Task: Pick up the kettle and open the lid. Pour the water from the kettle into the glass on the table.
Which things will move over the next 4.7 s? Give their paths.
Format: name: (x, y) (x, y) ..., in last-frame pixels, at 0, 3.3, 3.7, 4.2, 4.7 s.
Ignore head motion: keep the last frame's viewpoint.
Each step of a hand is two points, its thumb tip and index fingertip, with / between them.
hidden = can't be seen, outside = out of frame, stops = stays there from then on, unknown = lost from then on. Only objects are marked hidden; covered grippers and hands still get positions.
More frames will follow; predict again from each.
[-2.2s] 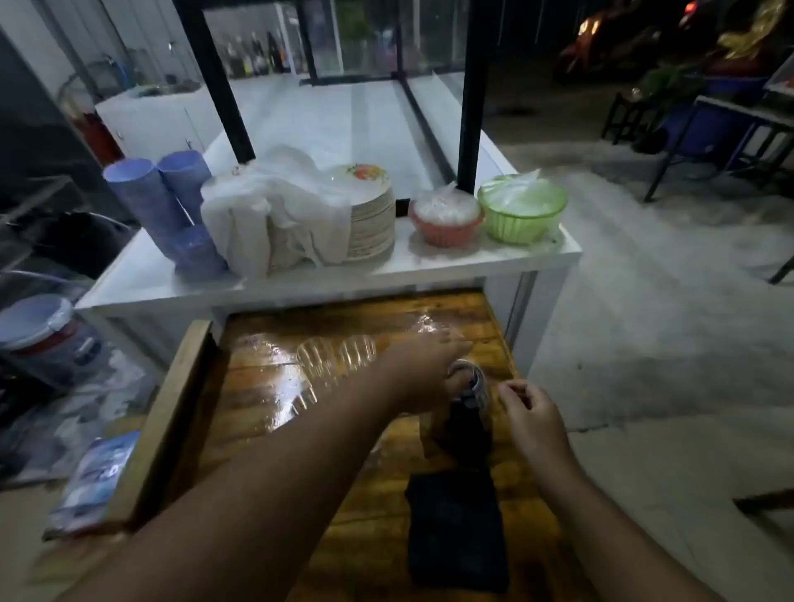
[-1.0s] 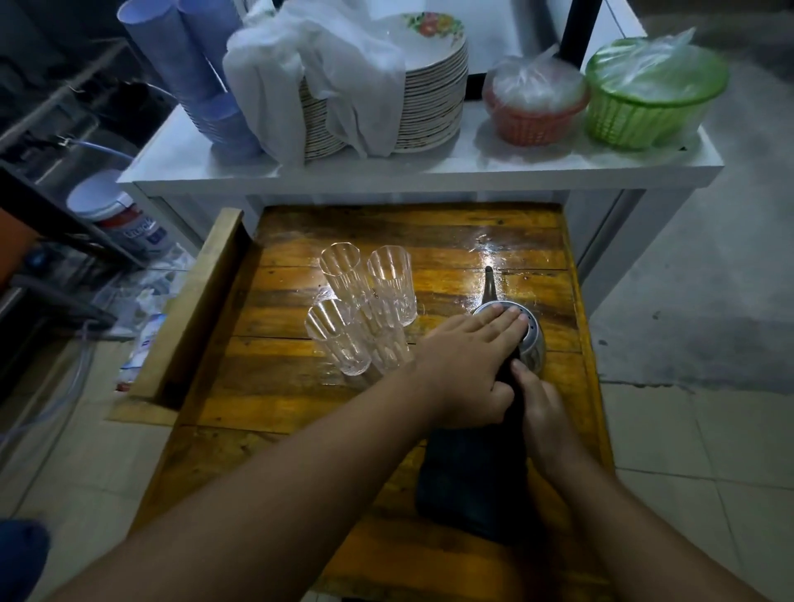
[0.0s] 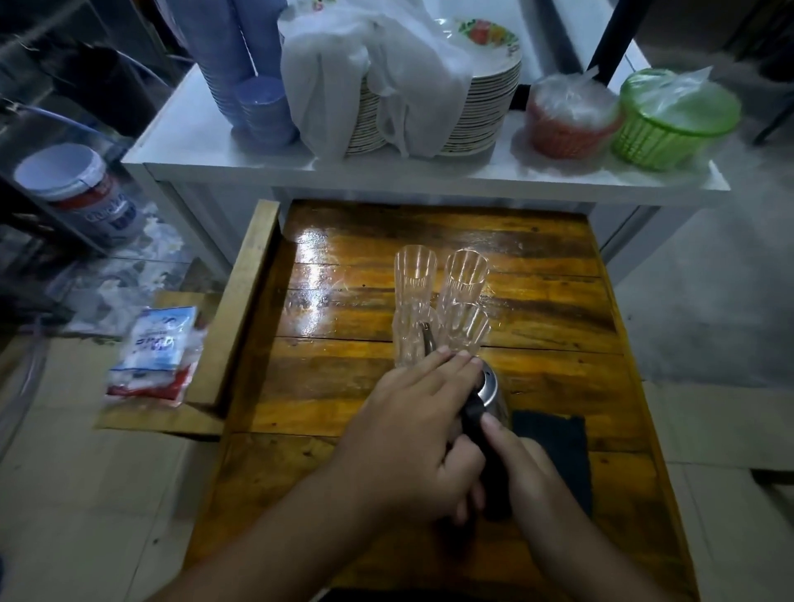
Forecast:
steel kettle with black handle: (471, 425) (468, 424) (464, 377) (440, 343) (445, 337)
left hand: (475, 434)/(486, 348) (484, 447)/(489, 344) (479, 391)/(487, 291) (451, 293)/(470, 239) (456, 207)/(470, 253)

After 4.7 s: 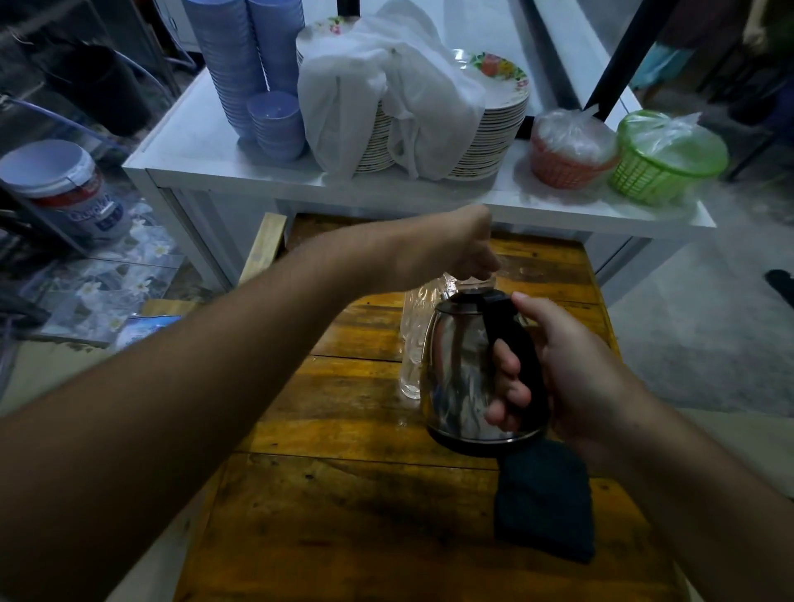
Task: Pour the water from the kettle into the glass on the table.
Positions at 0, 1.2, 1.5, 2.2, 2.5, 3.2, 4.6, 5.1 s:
steel kettle with black handle: (481, 370) (486, 356) (486, 358) (489, 358) (493, 357) (490, 376) (570, 460) (573, 453)
left hand: (487, 240)/(495, 284) (491, 213)/(497, 269) (492, 213)/(499, 270) (498, 212)/(501, 267) (499, 211)/(503, 262) (502, 224)/(519, 278) (562, 307)/(558, 344) (565, 302)/(558, 339)
right hand: (509, 290)/(511, 378) (503, 271)/(514, 336) (504, 272)/(516, 338) (509, 272)/(522, 340) (514, 270)/(525, 342) (537, 315)/(535, 408) (592, 379)/(611, 469) (593, 368)/(617, 457)

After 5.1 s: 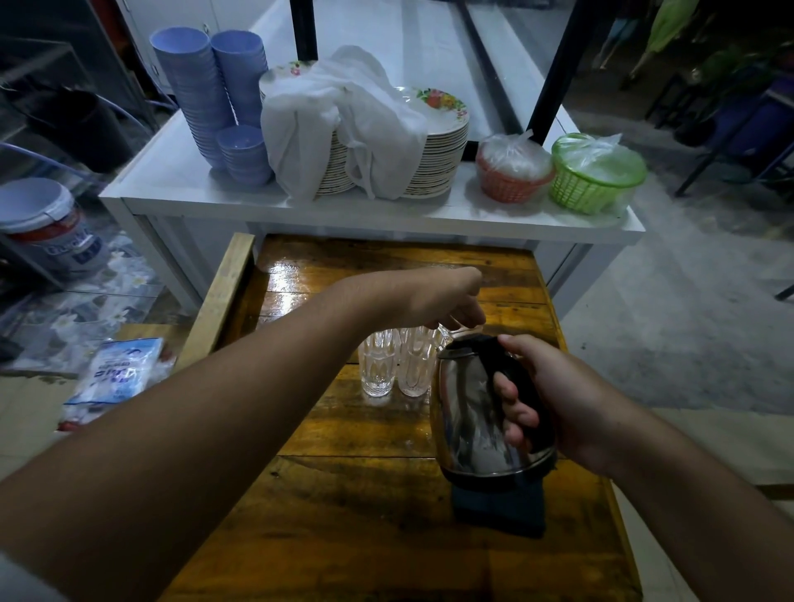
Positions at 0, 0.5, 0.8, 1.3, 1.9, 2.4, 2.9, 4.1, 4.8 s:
steel kettle with black handle: (486, 411) (485, 411) (483, 410) (482, 405) (487, 402) (491, 403) (495, 417) (496, 329) (489, 317)
left hand: (475, 284)/(481, 320) (473, 284)/(480, 324) (472, 281)/(478, 320) (472, 280)/(478, 317) (473, 278)/(479, 314) (476, 273)/(482, 312) (488, 284)/(490, 326) (468, 216)/(477, 255) (450, 223)/(464, 250)
right hand: (497, 336)/(509, 402) (494, 336)/(508, 399) (492, 337)/(505, 400) (490, 331)/(505, 393) (489, 327)/(509, 391) (497, 331)/(513, 402) (506, 351)/(516, 426) (490, 252)/(511, 298) (471, 241)/(496, 276)

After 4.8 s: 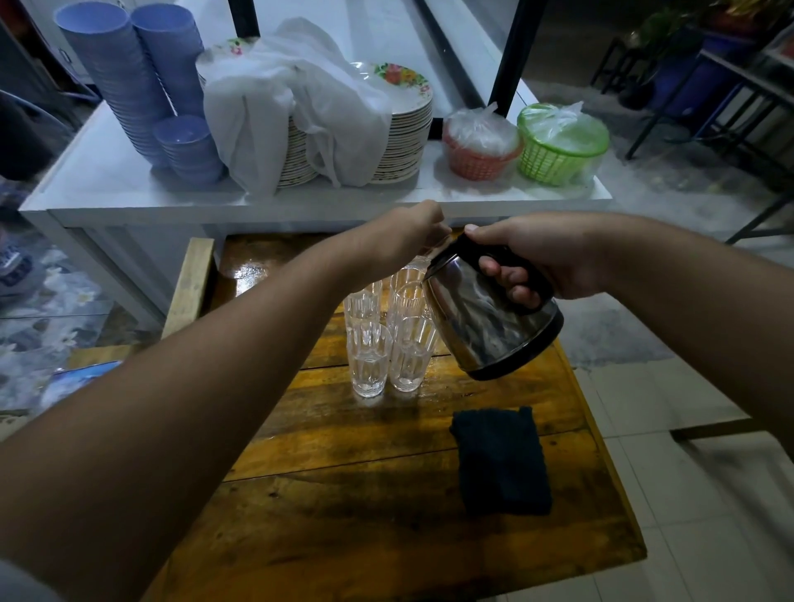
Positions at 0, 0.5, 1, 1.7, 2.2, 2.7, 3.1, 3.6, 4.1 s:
steel kettle with black handle: (489, 308) (491, 305) (491, 297) (488, 297) (486, 291) (487, 293) (487, 292) (487, 299) (484, 307)
left hand: (438, 212)/(451, 238) (441, 219)/(451, 240) (441, 221)/(443, 245) (437, 220)/(436, 245) (436, 227)/(436, 243) (438, 229)/(438, 247) (445, 229)/(446, 249) (454, 227)/(451, 251) (467, 243)/(462, 242)
right hand: (463, 230)/(496, 266) (458, 229)/(492, 265) (457, 221)/(487, 256) (450, 222)/(479, 254) (448, 221)/(477, 251) (450, 223)/(480, 256) (455, 222)/(483, 257) (465, 230)/(489, 271) (500, 247)/(508, 296)

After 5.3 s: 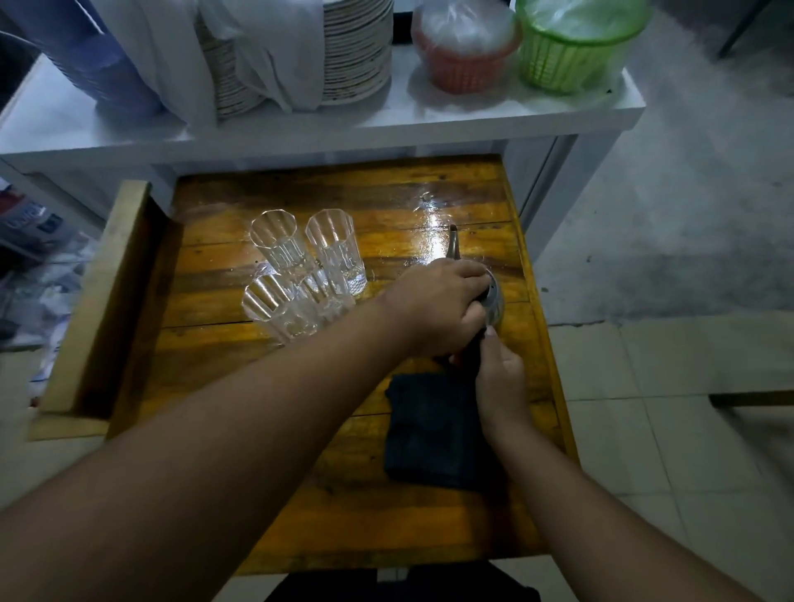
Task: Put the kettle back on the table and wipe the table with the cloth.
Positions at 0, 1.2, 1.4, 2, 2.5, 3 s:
dark folded cloth: (440, 429) (387, 447) (378, 417) (329, 410) (403, 417) (435, 425)
left hand: (483, 301)/(486, 279) (291, 427)/(260, 375) (275, 431)/(234, 377) (246, 424)/(223, 377) (300, 427)/(285, 375) (337, 428)/(312, 378)
right hand: (488, 328)/(456, 345) (353, 470)/(359, 420) (328, 424)/(350, 381) (285, 416)/(305, 374) (368, 426)/(381, 385) (404, 438)/(412, 392)

